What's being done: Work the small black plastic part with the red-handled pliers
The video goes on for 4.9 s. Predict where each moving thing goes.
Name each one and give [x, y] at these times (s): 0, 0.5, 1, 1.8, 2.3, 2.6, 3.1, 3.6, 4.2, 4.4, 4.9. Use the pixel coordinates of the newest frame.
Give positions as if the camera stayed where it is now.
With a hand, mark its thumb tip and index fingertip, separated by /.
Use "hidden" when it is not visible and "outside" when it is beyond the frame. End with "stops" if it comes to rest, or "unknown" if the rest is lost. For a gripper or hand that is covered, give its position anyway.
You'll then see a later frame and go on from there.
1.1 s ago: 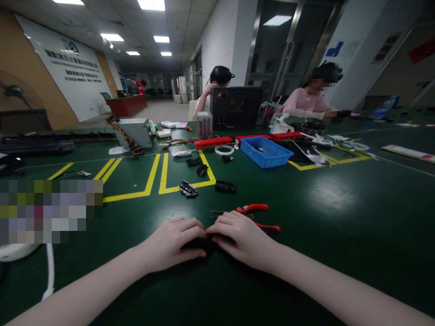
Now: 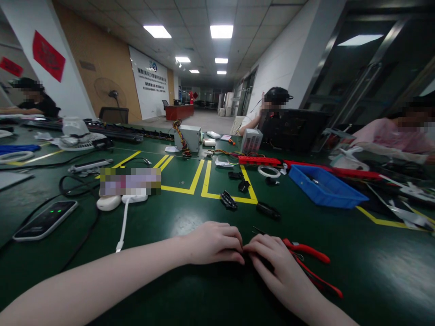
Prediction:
red-handled needle-nose pliers: [292, 251] [292, 251] [292, 251] [292, 251] [292, 251] [292, 251] [292, 251] [292, 251] [297, 244] [283, 239] [283, 243]
small black plastic part: [243, 256] [240, 253] [238, 244] [235, 237] [241, 258] [242, 260] [240, 261] [239, 257] [241, 252] [238, 243] [235, 237]
left hand: [244, 263]/[243, 255] [244, 249]/[238, 254] [241, 229]/[234, 240] [237, 225]/[231, 237] [240, 270]/[244, 260] [239, 267]/[247, 260] [239, 264]/[250, 261] [240, 265]/[250, 260] [238, 252]/[255, 246] [237, 246]/[250, 240] [234, 240]/[247, 235]
right hand: [252, 254]/[244, 257] [253, 260]/[242, 256] [251, 260]/[246, 256] [249, 245]/[247, 250] [259, 251]/[253, 255] [258, 261]/[249, 260] [256, 259]/[245, 255] [253, 262]/[243, 240] [292, 254]/[292, 240] [282, 245]/[280, 230] [276, 251]/[278, 227]

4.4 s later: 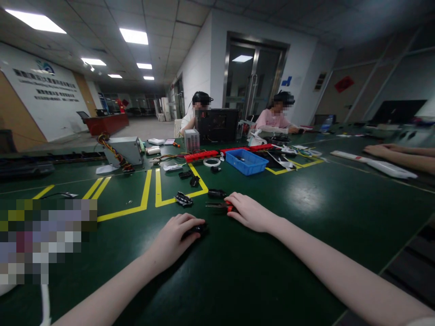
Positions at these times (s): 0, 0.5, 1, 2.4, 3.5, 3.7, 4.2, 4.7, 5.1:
red-handled needle-nose pliers: [228, 208] [228, 211] [228, 216] [228, 220] stops
small black plastic part: [198, 230] [194, 226] [198, 231] [197, 231] [197, 233] [196, 233] stops
left hand: [197, 233]/[206, 222] [194, 229]/[203, 219] [199, 235]/[208, 224] [198, 232]/[205, 223] [198, 236]/[206, 224] [197, 236]/[206, 223] [202, 238]/[196, 231] [204, 240]/[190, 246] [203, 237]/[193, 241]
right hand: [229, 213]/[226, 203] [226, 220]/[223, 201] [227, 224]/[223, 204] [227, 228]/[228, 215] [228, 229]/[226, 215] [228, 229]/[227, 215] [227, 228]/[227, 214] [227, 231]/[226, 217] [227, 232]/[227, 217]

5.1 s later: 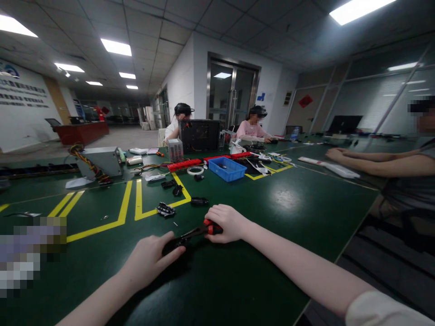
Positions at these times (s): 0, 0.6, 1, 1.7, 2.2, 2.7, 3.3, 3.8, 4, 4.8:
left hand: [182, 245]/[172, 251] [183, 247]/[174, 253] [183, 249]/[175, 249] [181, 252]/[181, 235] [184, 251]/[181, 244] [182, 250]/[185, 236] [182, 249]/[184, 235] [182, 250]/[184, 240] stops

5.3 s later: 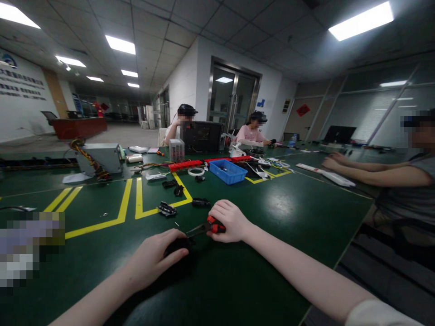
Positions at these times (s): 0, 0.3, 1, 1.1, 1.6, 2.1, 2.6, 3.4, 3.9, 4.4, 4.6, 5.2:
small black plastic part: [178, 246] [178, 246] [177, 247] [177, 247] [180, 251] [182, 259] [177, 253] [180, 258] [182, 264] [182, 264] [182, 264] [181, 258]
left hand: [187, 249]/[189, 241] [187, 249]/[190, 241] [188, 249]/[181, 249] [188, 249]/[180, 252] [189, 253]/[185, 251] [188, 258]/[188, 254] [174, 241]/[186, 242] [174, 237]/[176, 241] [175, 237]/[184, 240] [178, 241]/[182, 244] [178, 242]/[180, 245] [188, 267]/[190, 246]

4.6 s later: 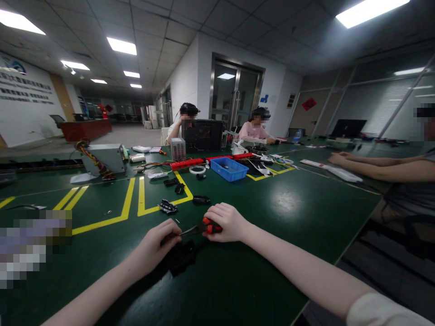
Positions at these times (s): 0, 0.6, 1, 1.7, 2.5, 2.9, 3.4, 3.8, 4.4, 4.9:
small black plastic part: [181, 258] [181, 252] [180, 250] [178, 243] stops
left hand: [178, 237]/[180, 240] [187, 260]/[189, 240] [185, 256]/[189, 242] [183, 249]/[192, 239] [183, 248]/[192, 239] [183, 251]/[192, 237] [181, 252]/[191, 237] [182, 251]/[190, 242] [183, 250]/[190, 243] [184, 244]/[188, 244]
right hand: [205, 234]/[205, 219] [214, 230]/[214, 220] [212, 234]/[212, 225] [213, 231]/[213, 222] [214, 231]/[215, 223] [212, 231]/[213, 222] [211, 235]/[211, 225] [211, 235]/[211, 226] unknown

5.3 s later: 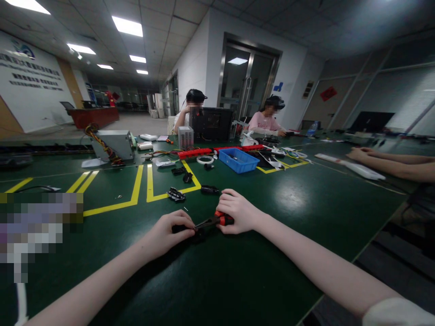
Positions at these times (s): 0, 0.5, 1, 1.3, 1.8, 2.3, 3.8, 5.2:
red-handled needle-nose pliers: [220, 219] [223, 218] [222, 219] [221, 219] [222, 214] [220, 212] [221, 207] [221, 207]
small black plastic part: [188, 232] [188, 234] [188, 232] [188, 233] [188, 231] [186, 230] [181, 224] [186, 229]
left hand: [195, 232]/[198, 232] [195, 234]/[197, 234] [194, 232]/[197, 233] [194, 232]/[197, 233] [192, 230]/[200, 228] [192, 231]/[198, 230] [186, 216]/[191, 219] [192, 234]/[196, 225]
right hand: [219, 226]/[220, 217] [222, 226]/[223, 217] [221, 227]/[222, 218] [221, 227]/[222, 218] [221, 221]/[218, 209] [217, 225]/[211, 208] [191, 216]/[191, 215] [199, 222]/[197, 224]

